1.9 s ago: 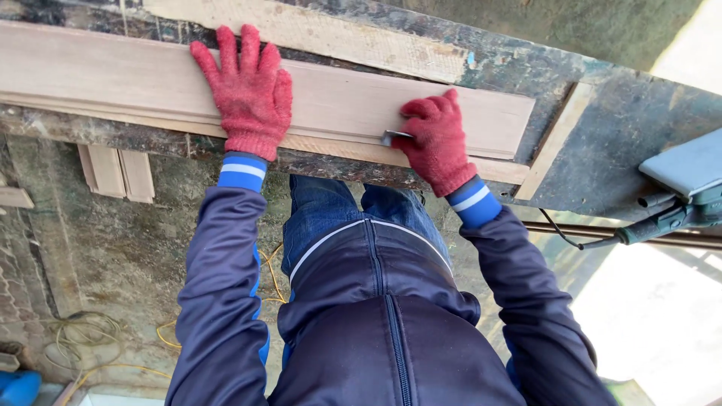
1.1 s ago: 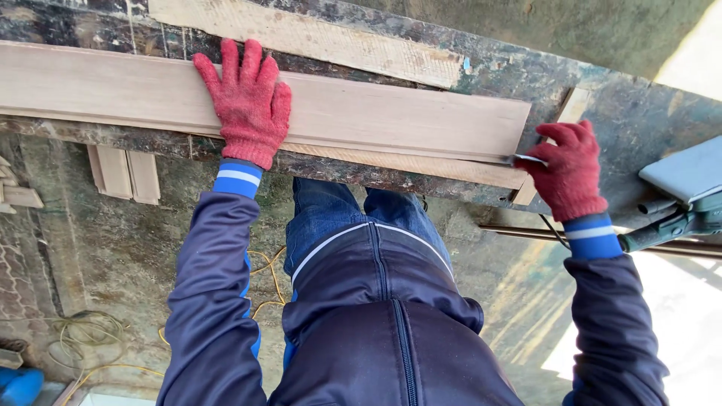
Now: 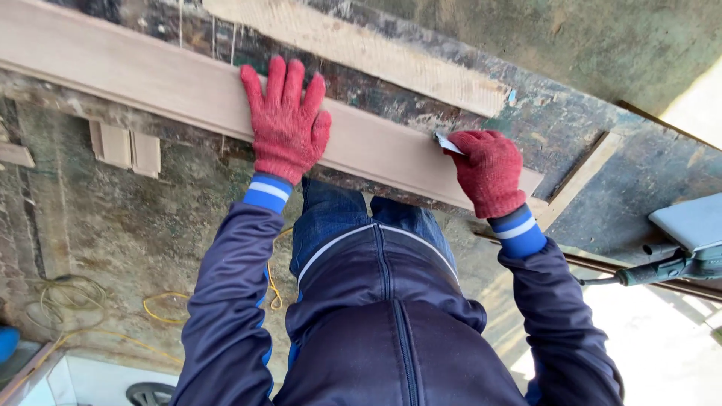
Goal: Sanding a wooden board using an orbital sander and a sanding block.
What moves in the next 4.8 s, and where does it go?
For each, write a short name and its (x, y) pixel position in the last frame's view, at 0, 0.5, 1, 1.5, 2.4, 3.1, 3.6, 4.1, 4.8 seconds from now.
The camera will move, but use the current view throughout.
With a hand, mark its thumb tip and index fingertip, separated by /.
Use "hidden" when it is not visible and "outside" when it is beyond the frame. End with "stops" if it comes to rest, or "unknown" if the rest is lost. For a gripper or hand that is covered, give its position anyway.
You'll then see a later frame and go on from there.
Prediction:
long pale wooden board: (203, 92) (209, 95) (222, 93) (198, 90) (200, 93) (195, 97) (204, 95) (201, 95) (201, 90)
small folded gray sandpaper: (449, 144) (445, 149) (511, 165) (554, 170) (487, 166) (472, 164) (406, 184) (394, 185) (388, 178)
left hand: (328, 114)/(320, 80) (332, 111)/(322, 74) (333, 107)/(320, 71) (322, 99)/(301, 63) (309, 108)/(280, 74) (306, 106)/(278, 75) (308, 107)/(277, 71) stops
right hand: (451, 149)/(448, 135) (453, 159)/(448, 135) (517, 179)/(516, 153) (552, 179)/(552, 162) (498, 177)/(492, 170) (493, 175)/(479, 149) (402, 187)/(405, 180) (388, 190)/(393, 184) (389, 187)/(395, 180)

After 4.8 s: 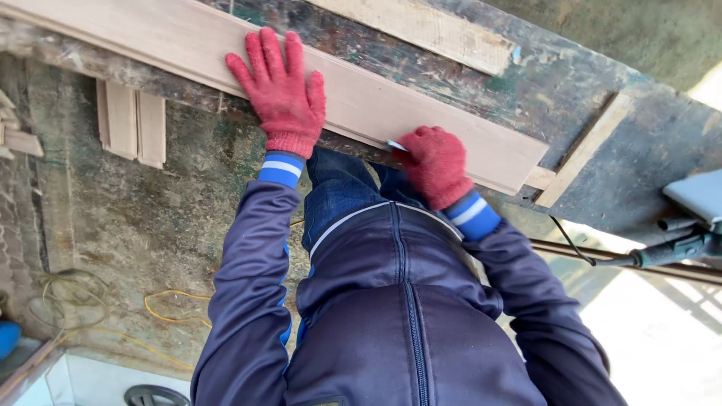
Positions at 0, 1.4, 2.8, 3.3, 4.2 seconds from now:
long pale wooden board: (214, 47) (232, 47) (332, 44) (290, 12) (233, 50)
small folded gray sandpaper: (397, 147) (479, 179) (557, 138) (575, 127) (458, 141)
left hand: (323, 75)/(294, 34) (312, 65)/(290, 24) (494, 110)/(506, 65) (497, 108)/(506, 62) (164, 82)/(133, 73)
right hand: (397, 156)/(404, 149) (480, 182)/(489, 181) (544, 130)/(550, 142) (563, 119)/(570, 130) (430, 156)/(462, 124)

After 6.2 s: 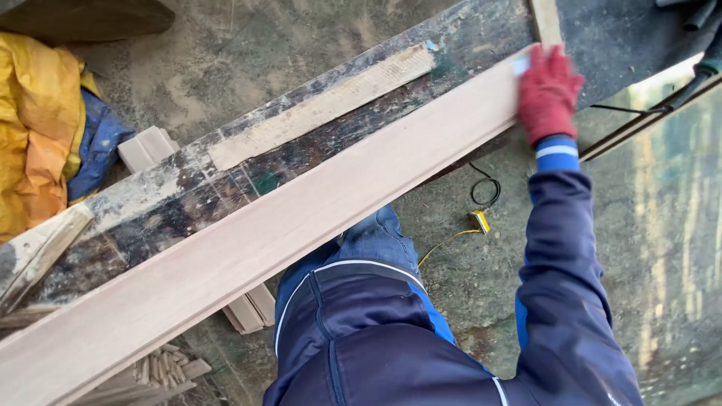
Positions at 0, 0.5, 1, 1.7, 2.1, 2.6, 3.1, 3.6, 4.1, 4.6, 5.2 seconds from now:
long pale wooden board: (259, 240) (281, 216) (212, 261) (144, 321) (66, 352) (127, 320) (92, 327) (77, 343) (52, 392) (76, 399) (75, 394)
small folded gray sandpaper: (522, 68) (266, 195) (233, 221) (112, 307) outside outside outside outside (40, 354) (86, 364) (66, 356)
right hand: (522, 81)/(532, 46) (269, 223)/(262, 176) (226, 236)/(227, 198) (114, 328)/(98, 289) (7, 392)/outside outside outside outside (27, 364)/(38, 338) (73, 371)/(91, 351) (55, 365)/(70, 341)

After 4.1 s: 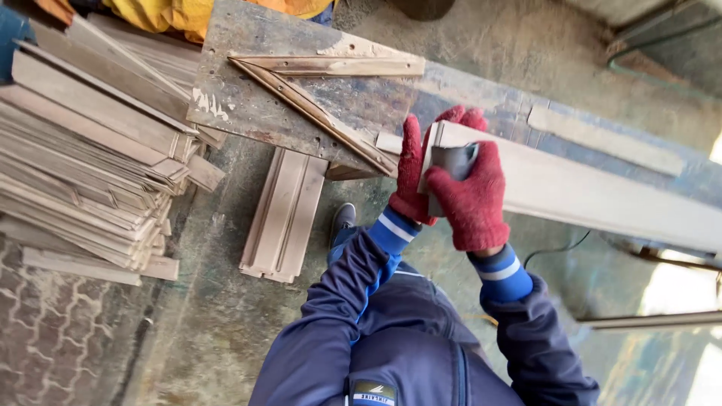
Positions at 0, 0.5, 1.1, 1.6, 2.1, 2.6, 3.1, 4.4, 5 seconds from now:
long pale wooden board: (598, 197) (535, 216) (535, 212) (531, 218) (534, 232) (538, 219) (558, 230) (494, 241) (484, 231)
small folded gray sandpaper: (452, 167) (428, 202) (416, 183) (413, 194) (451, 148) (437, 184) (484, 202) (506, 225) (440, 218)
left hand: (411, 116)/(458, 110) (391, 152)/(426, 148) (375, 148)/(413, 149) (378, 152)/(412, 152) (434, 224)/(433, 180) (377, 160)/(410, 156) (344, 175)/(381, 169) (270, 205)/(267, 198) (416, 214)/(411, 188)
right hand: (429, 166)/(462, 156) (406, 199)/(443, 195) (396, 183)/(432, 176) (393, 191)/(427, 183) (438, 151)/(470, 146) (440, 190)/(459, 159) (486, 205)/(504, 182) (503, 223)/(523, 209) (447, 221)/(458, 201)

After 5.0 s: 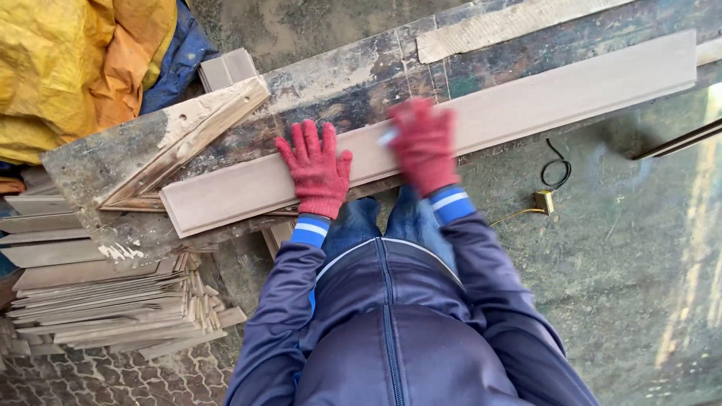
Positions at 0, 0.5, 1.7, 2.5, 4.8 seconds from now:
long pale wooden board: (446, 129) (401, 145) (366, 125) (366, 125) (348, 285)
small folded gray sandpaper: (389, 136) (417, 140) hidden hidden hidden
left hand: (350, 151)/(329, 125) (382, 124)/(367, 96) (407, 156)/(459, 109) (269, 278)/(290, 225) unknown
right hand: (399, 136)/(402, 105) (428, 139)/(430, 106) outside (297, 271)/(300, 261) (311, 249)/(283, 272)

